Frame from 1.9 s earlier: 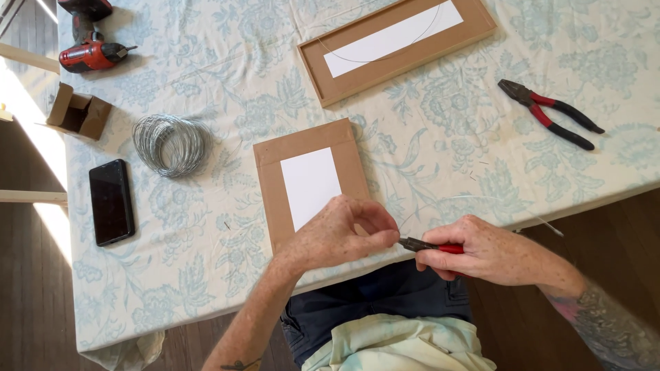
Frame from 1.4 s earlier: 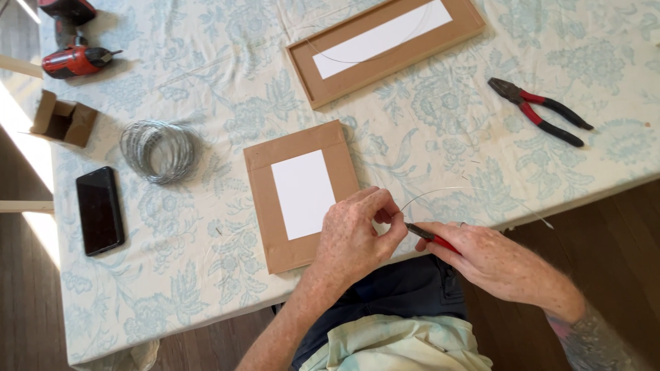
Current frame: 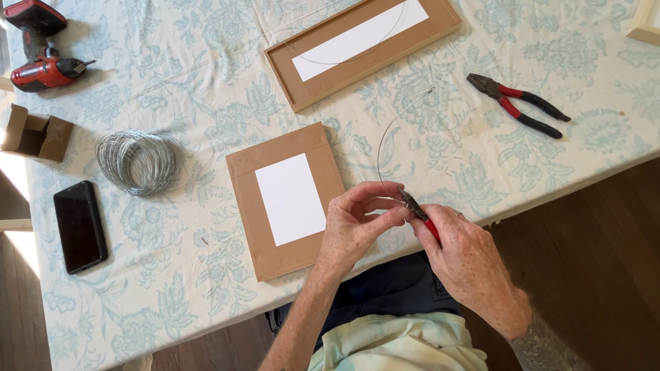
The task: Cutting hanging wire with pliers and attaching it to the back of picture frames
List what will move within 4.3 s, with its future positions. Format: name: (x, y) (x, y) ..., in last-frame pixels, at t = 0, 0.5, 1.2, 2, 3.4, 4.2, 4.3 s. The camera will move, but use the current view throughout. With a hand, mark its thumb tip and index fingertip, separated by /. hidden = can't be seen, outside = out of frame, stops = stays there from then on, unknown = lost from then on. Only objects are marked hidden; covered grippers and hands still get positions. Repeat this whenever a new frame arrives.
small red-handled wire cutters: (422, 215) (424, 222) (431, 223) (478, 213) (493, 236) (512, 142) (518, 141)
cut piece of hanging wire: (384, 139) (397, 162) (399, 202) (396, 163) (426, 225) (407, 176) (409, 164)
left hand: (405, 212)/(402, 192) (403, 219)/(398, 203) (402, 223)/(398, 203) (402, 218)/(409, 218) (416, 230)/(418, 229) (422, 225)/(418, 224) (420, 224)/(417, 224)
right hand: (411, 227)/(414, 214) (412, 241)/(418, 231) (402, 225)/(416, 233) (420, 227)/(410, 211) (429, 236)/(434, 232) (460, 167)/(465, 168) (466, 162)/(471, 168)

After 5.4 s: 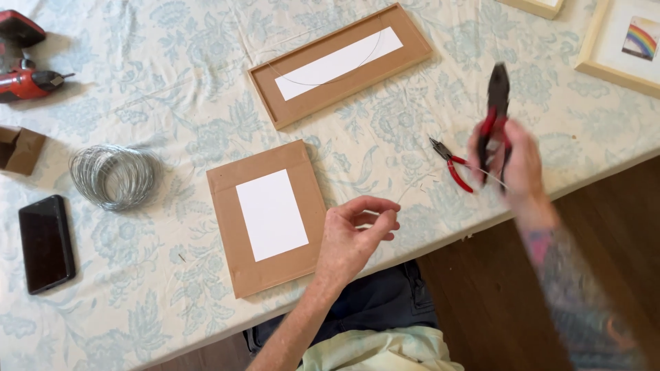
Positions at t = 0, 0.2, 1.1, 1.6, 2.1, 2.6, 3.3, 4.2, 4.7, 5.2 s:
large red and black pliers: (495, 122) (468, 175) (468, 201) (447, 205) (447, 199) (446, 201) (448, 210) (444, 221) (439, 226) (437, 226)
cut piece of hanging wire: (438, 168) (483, 189) (491, 231) (567, 272) (570, 272) (575, 271) (578, 286) (557, 290) (541, 309) (544, 307)
left hand: (397, 215)/(399, 211) (407, 216)/(408, 207) (380, 215)/(386, 216) (426, 231)/(429, 238) (427, 239)/(432, 248) (435, 241)/(434, 243) (436, 252)/(438, 250) (432, 265)/(439, 263) (428, 271)/(439, 268) (429, 271)/(435, 267)
right hand: (491, 127)/(474, 142) (415, 207)/(441, 176) (455, 204)/(433, 197) (418, 187)/(427, 176) (428, 180)/(437, 164) (413, 178)/(433, 168) (416, 185)/(431, 180) (416, 200)/(428, 191) (418, 210)/(421, 197) (417, 208)/(417, 199)

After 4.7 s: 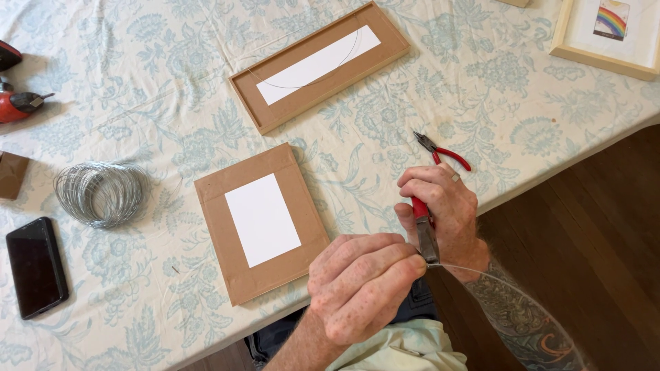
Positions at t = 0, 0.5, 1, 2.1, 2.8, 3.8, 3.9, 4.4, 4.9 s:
large red and black pliers: (423, 220) (421, 219) (418, 219) (409, 230) (415, 234) (430, 229) (430, 228) (427, 231) (417, 208)
cut piece of hanging wire: (521, 293) (524, 291) (513, 273) (520, 277) (517, 257) (513, 278) (513, 278) (488, 273) (498, 256)
left hand: (408, 265)/(419, 261) (409, 264)/(415, 261) (408, 263)/(411, 260) (400, 270)/(405, 263) (408, 268)/(411, 269) (418, 280)/(413, 287) (419, 284)/(417, 290) (418, 287)/(412, 291) (408, 293)/(402, 294)
right hand: (400, 205)/(403, 192) (399, 203)/(399, 194) (396, 207)/(396, 194) (392, 218)/(385, 212) (388, 211)/(393, 222) (402, 198)/(413, 196) (402, 198)/(413, 195) (394, 204)/(407, 199) (396, 204)/(405, 188)

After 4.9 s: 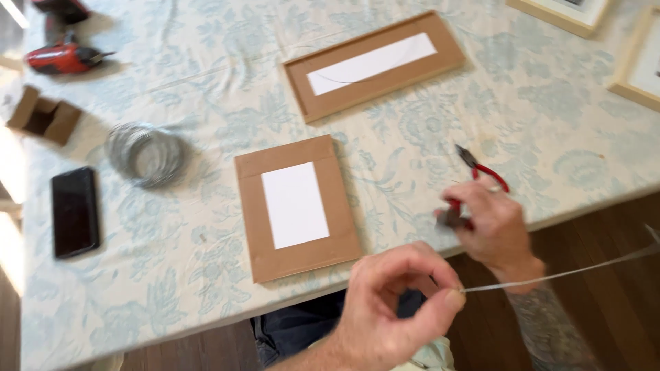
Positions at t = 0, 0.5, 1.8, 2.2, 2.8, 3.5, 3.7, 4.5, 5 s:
large red and black pliers: (456, 218) (507, 152) hidden (508, 157) stops
cut piece of hanging wire: (562, 273) (295, 212) (299, 191) (299, 191) (363, 69) (363, 25) stops
rectangular brown-backed picture frame: (295, 205) (295, 205) (302, 204) (302, 189) (363, 71) (362, 26) stops
long narrow wooden picture frame: (371, 64) (371, 64) (316, 14) (230, 10) (223, 17) stops
wooden frame with rainbow print: (641, 67) hidden hidden hidden hidden outside outside outside (563, 58)
left hand: (461, 294)/(452, 294) (273, 261)/(270, 263) (266, 247)/(264, 230) (272, 233)/(263, 212) (377, 128)/(328, 83) (407, 80)/(376, 25) (461, 93)/(435, 42) (604, 182)/(578, 192) unknown
right hand: (435, 211)/(447, 196) (497, 158)/(522, 151) (343, 46)/(331, 36) (245, 38)/(239, 37) (379, 8)/outside outside outside outside (633, 82)/(607, 70)

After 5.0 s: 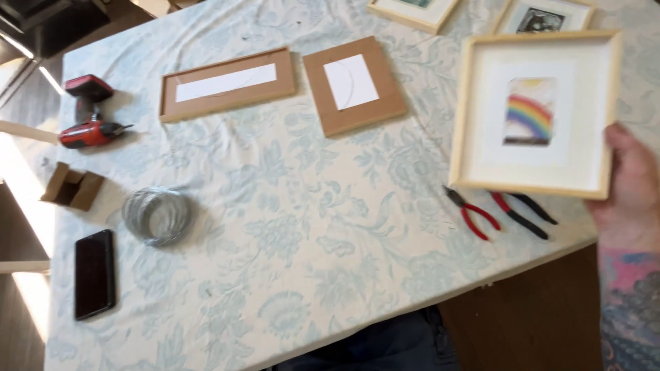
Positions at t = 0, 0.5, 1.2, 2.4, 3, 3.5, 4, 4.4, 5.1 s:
wooden frame with rainbow print: (530, 112) (364, 200) (300, 251) (299, 247) (315, 268) (328, 300) (330, 317) (327, 309) (316, 288)
right hand: (606, 127)/(580, 115) (419, 202)/(393, 183) (359, 244)/(354, 207) (368, 256)/(354, 230) (399, 240)/(399, 213) (412, 287)/(417, 233) (399, 316)/(414, 251) (377, 287)/(394, 208) (389, 258)/(421, 204)

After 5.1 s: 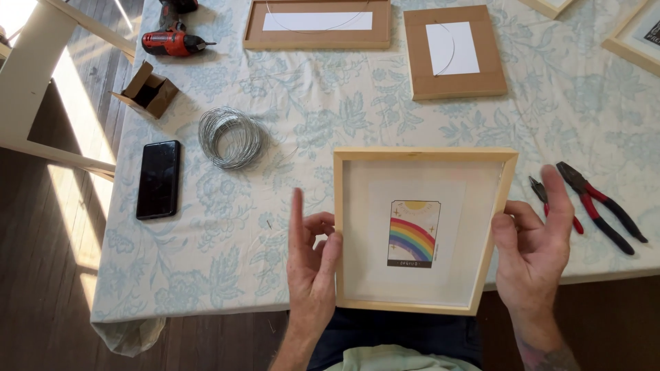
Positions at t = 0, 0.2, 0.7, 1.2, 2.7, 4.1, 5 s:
wooden frame with rainbow print: (416, 231) (412, 228) (415, 219) (399, 191) (392, 189) stops
coil of silver wire: (230, 138) (230, 138) (230, 138) (230, 138) (230, 138) (335, 255) (341, 233)
left hand: (333, 237)/(295, 193) (332, 235)/(330, 201) (338, 235)/(323, 199) (331, 207)/(327, 184) (231, 179)/(227, 141) (331, 226)/(334, 246) (306, 207)/(318, 231)
right hand: (503, 218)/(553, 172) (495, 212)/(508, 189) (493, 203)/(507, 185) (463, 192)/(472, 173) (450, 222)/(448, 199) (389, 169)/(380, 172) (380, 168)/(367, 133)

